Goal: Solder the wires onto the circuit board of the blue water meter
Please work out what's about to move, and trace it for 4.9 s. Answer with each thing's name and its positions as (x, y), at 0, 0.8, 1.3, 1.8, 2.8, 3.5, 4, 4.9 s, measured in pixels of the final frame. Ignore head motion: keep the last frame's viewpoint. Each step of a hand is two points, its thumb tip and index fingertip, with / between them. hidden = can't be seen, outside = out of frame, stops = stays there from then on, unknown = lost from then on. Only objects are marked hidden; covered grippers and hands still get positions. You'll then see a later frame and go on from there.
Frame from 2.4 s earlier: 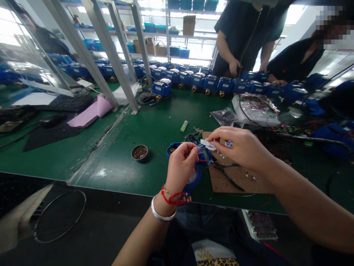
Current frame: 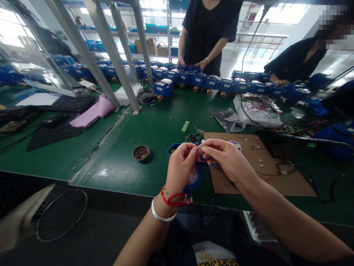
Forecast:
small round tin of flux: (142, 154) (142, 154) (142, 154) (142, 154) (143, 152) (195, 153) (206, 155) (142, 159)
left hand: (199, 147)/(199, 151) (197, 146)/(197, 150) (198, 146)/(197, 150) (197, 146)/(198, 148) (151, 155)/(132, 143) (185, 166)/(192, 139) (193, 167)/(203, 139) (148, 164)/(133, 153)
right hand: (200, 147)/(198, 151) (206, 153)/(206, 159) (203, 147)/(201, 147) (202, 143)/(200, 145) (205, 146)/(203, 146) (204, 149)/(201, 148) (204, 151)/(198, 150) (207, 149)/(204, 148)

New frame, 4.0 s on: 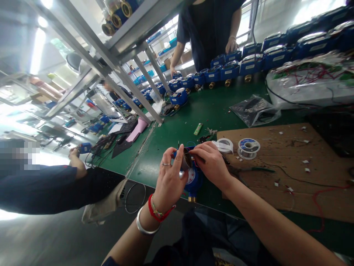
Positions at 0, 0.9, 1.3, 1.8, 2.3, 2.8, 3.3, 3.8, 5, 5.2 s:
small round tin of flux: (185, 160) (155, 162) (158, 163) stops
left hand: (183, 169)/(183, 146) (161, 166)/(151, 158) (163, 160)/(156, 152) (181, 148)/(183, 148) (185, 152)/(185, 153) (186, 149)/(186, 150) (188, 149)/(186, 152) (186, 149)/(185, 152) (184, 151)/(183, 154) (183, 151)/(181, 155)
right hand: (193, 155)/(188, 154) (196, 153)/(192, 153) (195, 153)/(193, 153) (196, 152)/(194, 153) (195, 152)/(194, 152) (195, 152)/(194, 152) (197, 153)/(195, 148) (197, 152)/(194, 148) stops

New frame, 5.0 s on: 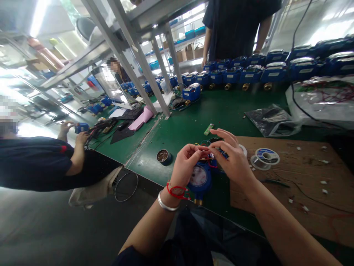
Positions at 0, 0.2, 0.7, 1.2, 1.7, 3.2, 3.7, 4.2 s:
thin coloured meter wires: (205, 154) (206, 153) (210, 155) (212, 155) (211, 156) hidden hidden (213, 161)
right hand: (212, 149)/(209, 149) (215, 149)/(211, 148) (262, 159)/(255, 155) outside outside outside (353, 231)/outside outside

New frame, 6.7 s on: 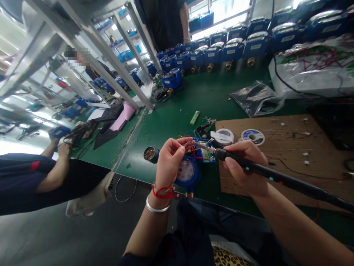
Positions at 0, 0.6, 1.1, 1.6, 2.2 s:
black soldering iron: (253, 167) (250, 168) (249, 168) (256, 167) (259, 158)
right hand: (224, 160)/(226, 153) (219, 160)/(221, 154) (219, 160)/(220, 154) (225, 159)/(228, 151) (236, 147)/(242, 138)

